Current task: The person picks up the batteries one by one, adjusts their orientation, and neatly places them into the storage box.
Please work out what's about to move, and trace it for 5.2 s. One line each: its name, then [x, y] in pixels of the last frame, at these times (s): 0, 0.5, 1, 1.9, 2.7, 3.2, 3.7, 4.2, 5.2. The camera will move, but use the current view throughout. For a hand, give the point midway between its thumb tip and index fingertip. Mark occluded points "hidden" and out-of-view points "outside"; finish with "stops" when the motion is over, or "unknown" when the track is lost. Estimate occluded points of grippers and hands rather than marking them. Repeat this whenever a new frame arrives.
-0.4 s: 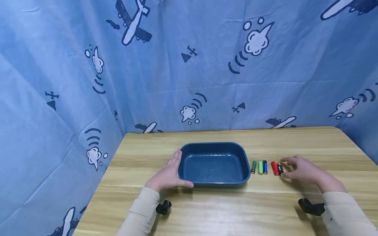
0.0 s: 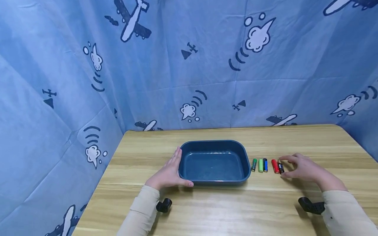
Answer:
black and gold battery: [281, 167] [281, 167] [281, 167] [282, 164] [275, 156] [268, 153] [262, 150] [256, 145] [237, 138]
right hand: [286, 168] [285, 167] [286, 168] [286, 165] [281, 157] [274, 153] [266, 149] [261, 145] [243, 138]

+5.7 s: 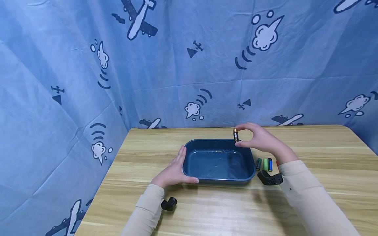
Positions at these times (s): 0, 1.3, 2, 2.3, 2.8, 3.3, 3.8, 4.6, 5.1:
black and gold battery: [236, 136] [219, 137] [214, 138] [212, 138] [207, 141] [203, 144] [200, 145] [196, 146] [195, 147]
right hand: [241, 136] [225, 138] [219, 139] [217, 139] [213, 142] [209, 145] [205, 146] [203, 147] [201, 147]

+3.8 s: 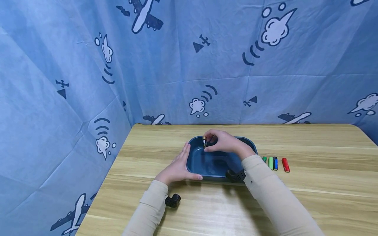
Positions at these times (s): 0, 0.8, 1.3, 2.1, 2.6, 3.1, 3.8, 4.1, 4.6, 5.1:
black and gold battery: [204, 143] [201, 143] [200, 145] [200, 152] [199, 154] [200, 155] [199, 155] [197, 155] stops
right hand: [210, 144] [207, 144] [206, 145] [206, 153] stops

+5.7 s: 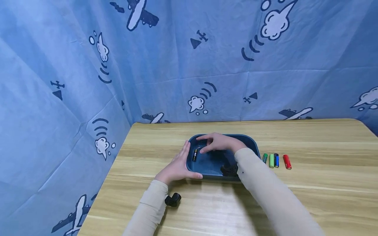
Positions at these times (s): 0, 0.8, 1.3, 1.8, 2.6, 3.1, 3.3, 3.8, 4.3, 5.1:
red battery: [287, 161] [287, 161] [287, 161] [287, 161] [287, 161] [287, 161] [287, 161] [287, 162] [286, 158] [284, 152]
right hand: [205, 145] [270, 129] [287, 140] [293, 152] [292, 162] [292, 163] [291, 163] [291, 163] [291, 160] [288, 153]

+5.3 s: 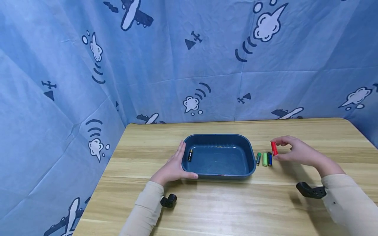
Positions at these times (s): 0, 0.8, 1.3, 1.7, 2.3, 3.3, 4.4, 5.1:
red battery: [274, 148] [263, 143] [253, 141] [247, 140] [238, 140] [221, 133] [210, 135] [203, 137]
right hand: [279, 149] [267, 144] [257, 142] [251, 141] [242, 140] [226, 134] [214, 136] [208, 137]

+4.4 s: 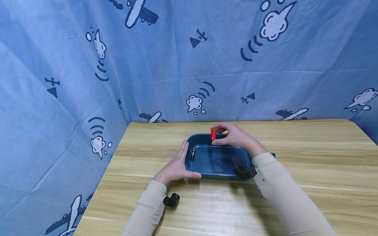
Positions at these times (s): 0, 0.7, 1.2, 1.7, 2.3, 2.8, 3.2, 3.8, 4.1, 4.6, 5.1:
red battery: [213, 134] [206, 137] [201, 138] [199, 141] [199, 146] [198, 150] [196, 153] stops
right hand: [218, 136] [211, 137] [206, 139] [204, 142] [205, 147] [203, 151] [202, 155] [201, 155] [201, 155] [200, 153] [203, 152]

